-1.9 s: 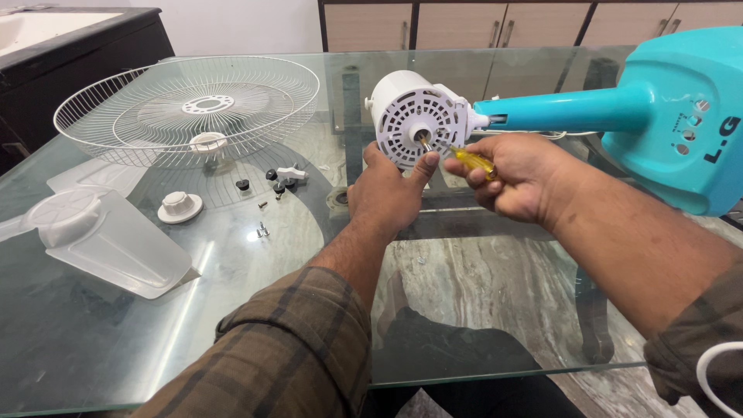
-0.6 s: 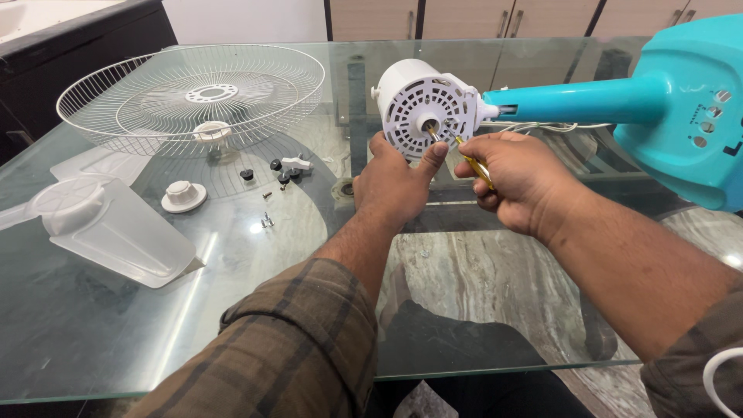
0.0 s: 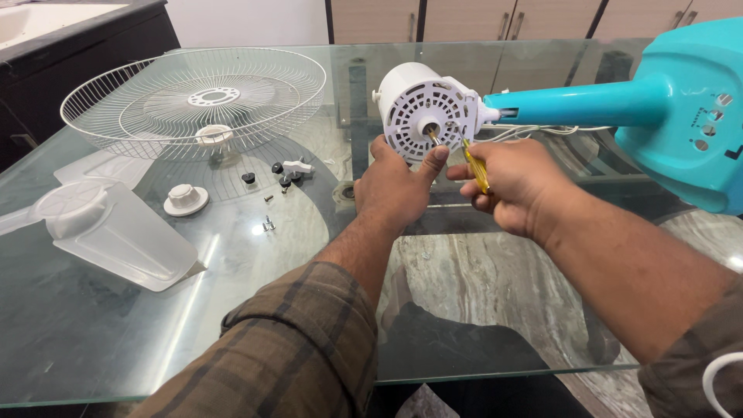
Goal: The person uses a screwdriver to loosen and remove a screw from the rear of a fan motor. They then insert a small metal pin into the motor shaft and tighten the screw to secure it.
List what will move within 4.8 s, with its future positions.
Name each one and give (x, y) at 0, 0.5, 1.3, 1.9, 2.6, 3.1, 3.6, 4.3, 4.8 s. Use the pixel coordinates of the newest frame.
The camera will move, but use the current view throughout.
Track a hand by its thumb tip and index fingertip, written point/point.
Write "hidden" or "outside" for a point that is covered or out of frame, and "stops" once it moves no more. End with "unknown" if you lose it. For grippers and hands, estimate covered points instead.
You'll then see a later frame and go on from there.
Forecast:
yellow-handled screwdriver: (476, 168) (478, 182) (472, 117) (485, 130) (517, 126) (521, 97) (514, 83) (560, 90) (505, 94)
teal fan body with white motor housing: (604, 104) (602, 103) (590, 103) (593, 100) (588, 97) (593, 106) (592, 109) (611, 100) (588, 102)
left hand: (445, 150)/(384, 144) (446, 149)/(385, 143) (452, 147)/(387, 141) (455, 145)/(385, 140) (429, 82)/(361, 102) (416, 71)/(364, 91) (416, 73)/(375, 82) (407, 83)/(376, 91) (406, 84)/(384, 81)
right hand: (473, 146)/(459, 155) (475, 161)/(465, 173) (453, 127)/(461, 116) (462, 131)/(474, 130) (489, 111)/(489, 118) (479, 88)/(487, 89) (469, 85)/(471, 81) (520, 84)/(527, 81) (462, 95)/(470, 89)

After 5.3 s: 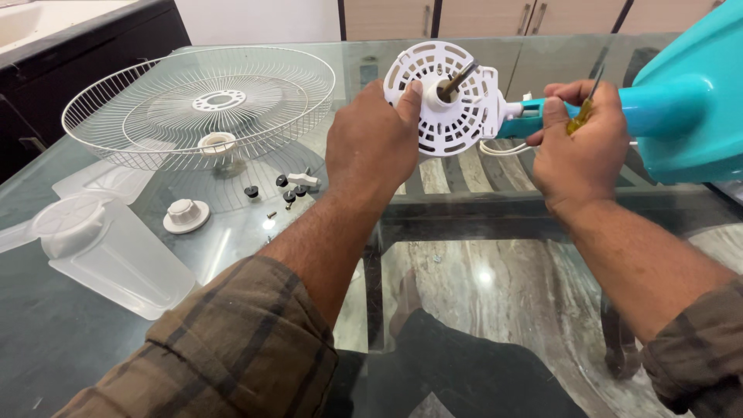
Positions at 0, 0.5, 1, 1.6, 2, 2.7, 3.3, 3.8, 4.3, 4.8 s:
yellow-handled screwdriver: (584, 110) (530, 93) (515, 92) (508, 88) (497, 97) (491, 92) (529, 80) (543, 117) (594, 64) (569, 31)
teal fan body with white motor housing: (641, 110) (624, 109) (623, 111) (626, 116) (630, 115) (622, 109) (630, 111) (671, 103) (692, 104) (697, 108)
small metal screw: hidden (475, 94) (465, 94) (462, 94) (461, 97) (456, 94) (462, 101) stops
right hand: (549, 94)/(559, 94) (479, 96)/(488, 89) (469, 95)/(477, 90) (469, 98)/(476, 88) (466, 100)/(470, 84) (460, 103)/(472, 89) (483, 82)/(498, 66) (547, 76)/(544, 71) (565, 75)/(559, 84) (554, 32)/outside

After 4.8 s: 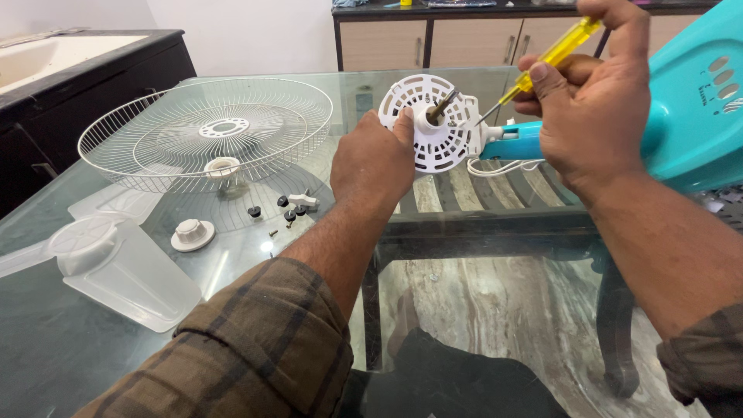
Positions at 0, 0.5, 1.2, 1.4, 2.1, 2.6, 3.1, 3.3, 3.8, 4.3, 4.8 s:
yellow-handled screwdriver: (543, 65) (511, 63) (504, 66) (500, 68) (489, 68) (482, 70) (492, 77) (486, 73) (491, 79) (497, 70) (498, 77)
teal fan body with white motor housing: (659, 130) (637, 129) (638, 128) (640, 130) (649, 127) (655, 123) (658, 126) (660, 125) (661, 126) (664, 123) (673, 125)
right hand: (530, 65)/(578, 11) (502, 67)/(545, 19) (504, 58)/(531, 26) (494, 63)/(526, 26) (496, 35)/(515, 28) (499, 48)/(510, 30) (505, 47)/(527, 39) (515, 43)/(522, 39) (502, 38)/(520, 35) (522, 57)/(525, 45) (516, 50)/(532, 35)

